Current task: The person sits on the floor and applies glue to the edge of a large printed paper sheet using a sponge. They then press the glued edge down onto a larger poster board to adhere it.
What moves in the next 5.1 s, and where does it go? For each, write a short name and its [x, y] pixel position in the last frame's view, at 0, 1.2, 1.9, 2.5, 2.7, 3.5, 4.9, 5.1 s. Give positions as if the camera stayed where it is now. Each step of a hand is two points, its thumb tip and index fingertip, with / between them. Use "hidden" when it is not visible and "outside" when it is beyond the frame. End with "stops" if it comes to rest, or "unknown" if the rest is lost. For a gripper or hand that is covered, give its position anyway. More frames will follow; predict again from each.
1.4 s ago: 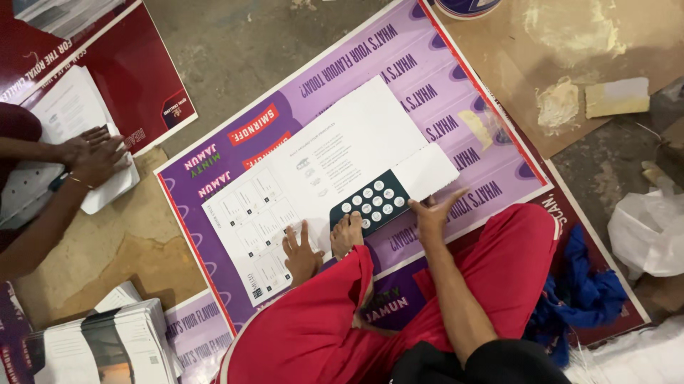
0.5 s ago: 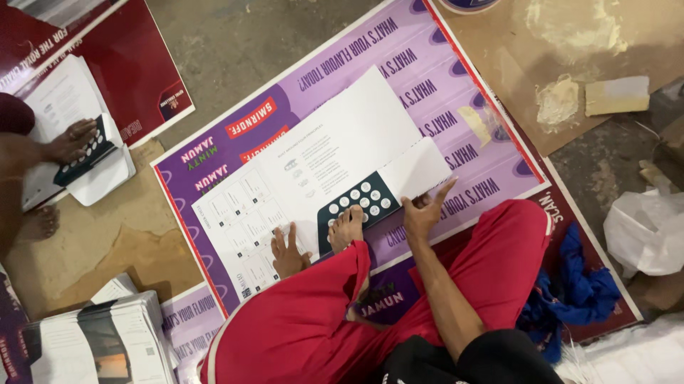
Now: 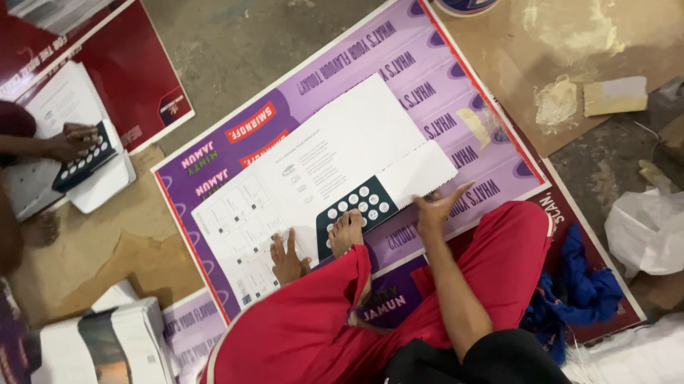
stack of white printed sheets with dark green flap: [317, 192] [321, 193] [330, 179] [333, 172] [330, 176] [328, 181] stops
left hand: [311, 261]/[293, 233] [336, 226]/[325, 205] [434, 180]/[438, 151] [401, 182]/[386, 158] [387, 203]/[370, 168] [393, 212]/[358, 176] [371, 195]/[356, 181] [370, 196]/[354, 182]
right hand: [416, 195]/[476, 182] [452, 169]/[462, 134] [455, 169]/[459, 126] [446, 171]/[460, 131] [440, 170]/[453, 132] [418, 190]/[420, 142] [402, 207]/[412, 155] [408, 193]/[413, 145]

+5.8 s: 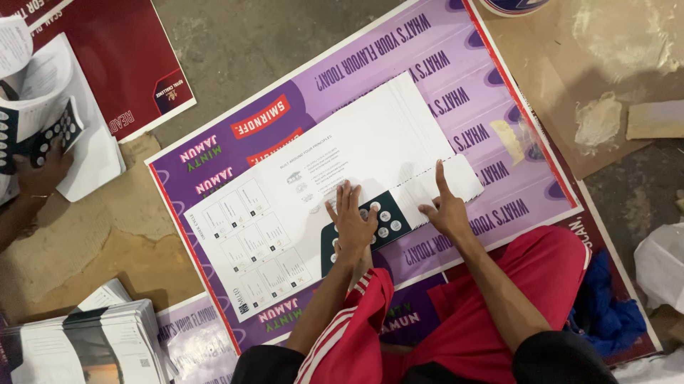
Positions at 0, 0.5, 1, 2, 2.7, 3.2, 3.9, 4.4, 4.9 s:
left hand: [375, 207]/[358, 188] [373, 206]/[356, 188] [364, 207]/[342, 183] [360, 213]/[335, 184] [359, 215]/[335, 187] [423, 223]/[422, 194] [426, 217]/[424, 188] [428, 209]/[431, 182] [427, 207]/[428, 181]
right hand: [420, 208]/[442, 161] [419, 208]/[445, 161] [415, 213]/[442, 172] [440, 198]/[471, 158] [423, 207]/[442, 154] [442, 205]/[471, 155] [463, 195]/[495, 152] [447, 198]/[454, 150] [461, 192]/[487, 147]

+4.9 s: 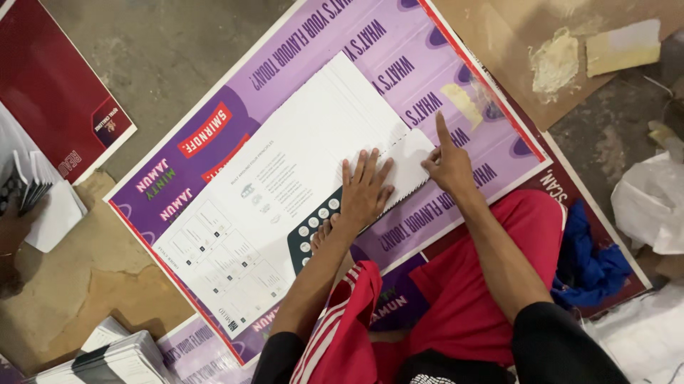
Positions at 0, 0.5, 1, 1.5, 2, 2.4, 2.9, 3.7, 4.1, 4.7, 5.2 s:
stack of white printed sheets with dark green flap: [287, 190] [283, 189] [285, 189] [284, 189] [283, 194] [285, 191] [282, 190] [299, 181] [309, 183] [313, 194] [316, 198]
left hand: [393, 187]/[389, 160] [398, 179]/[401, 152] [397, 180]/[401, 154] [398, 178]/[401, 151] [397, 178]/[399, 152] [396, 178]/[399, 152] [259, 149]/[239, 137] [274, 140]/[259, 128] [282, 147]/[269, 120] [285, 136]/[275, 123] [315, 116]/[308, 87]
right hand: [425, 164]/[444, 112] [415, 168]/[442, 113] [419, 170]/[445, 122] [418, 171]/[430, 117] [425, 166]/[448, 112] [419, 168]/[432, 116] [425, 157]/[458, 101] [409, 194]/[466, 167] [359, 234]/[407, 213] [362, 234]/[412, 216] [396, 203]/[453, 190]

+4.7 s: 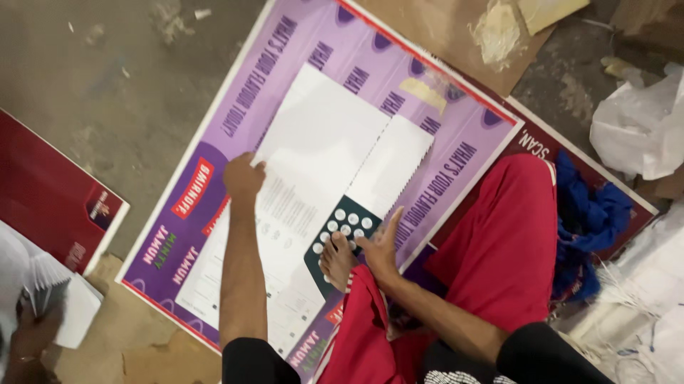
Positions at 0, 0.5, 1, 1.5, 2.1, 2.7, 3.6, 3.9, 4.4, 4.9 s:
stack of white printed sheets with dark green flap: [302, 211] [304, 214] [299, 195] [298, 195] [303, 199] [294, 206] [301, 202] [305, 201] [309, 204] [311, 194]
left hand: [263, 163]/[251, 153] [286, 137]/[272, 112] [287, 155]/[246, 132] [286, 162]/[246, 142] [286, 167]/[255, 146] [245, 176]/[237, 164] [249, 171]/[237, 160] [252, 171]/[239, 162] [252, 174]/[240, 162] [258, 169]/[248, 153]
right hand: [358, 237]/[402, 207] [382, 199]/[433, 172] [378, 228]/[412, 200] [377, 212]/[394, 163] [362, 220]/[408, 187] [419, 160]/[463, 127] [422, 148]/[472, 116] [425, 146]/[478, 115] [426, 146]/[484, 113] [386, 164]/[397, 133]

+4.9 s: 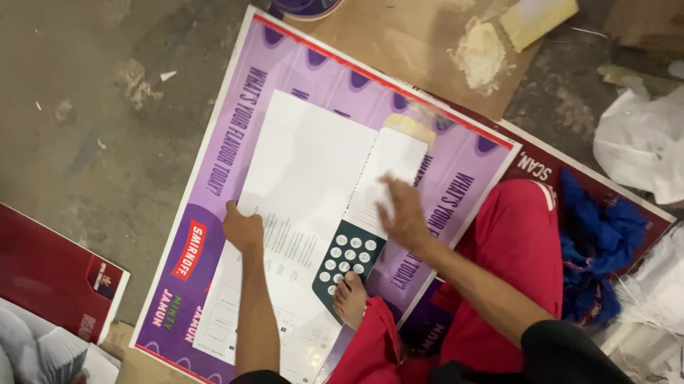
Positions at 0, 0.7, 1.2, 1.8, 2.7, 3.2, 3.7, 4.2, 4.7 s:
left hand: [251, 217]/[238, 202] [283, 212]/[259, 191] [354, 240]/[313, 207] [360, 227]/[318, 208] [307, 249]/[284, 239] [274, 283]/[257, 283] [308, 250]/[283, 245] [351, 228]/[292, 206] [353, 228]/[296, 204]
right hand: [377, 202]/[384, 173] [353, 212]/[350, 186] [385, 207]/[398, 170] [390, 228]/[425, 196] [482, 117]/[493, 80] [490, 83]/[484, 45] [483, 102]/[471, 74] [397, 208]/[354, 198] [396, 211]/[350, 204]

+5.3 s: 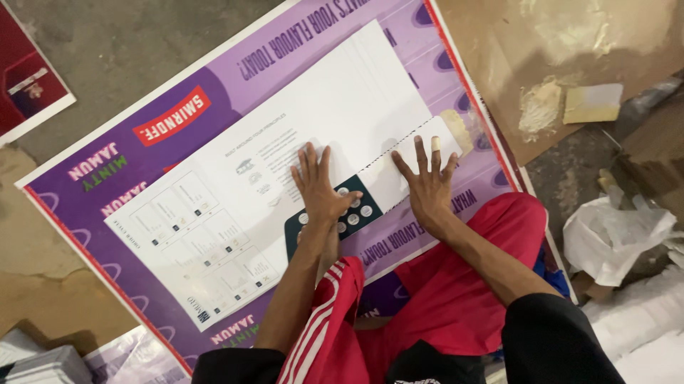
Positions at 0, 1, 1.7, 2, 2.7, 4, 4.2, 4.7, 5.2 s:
right hand: [425, 185]/[394, 154] [463, 153]/[437, 123] [407, 200]/[365, 180] [416, 190]/[376, 171] [409, 195]/[373, 172] [419, 195]/[388, 163] [430, 178]/[396, 155] [442, 168]/[409, 143] [438, 172]/[402, 152]

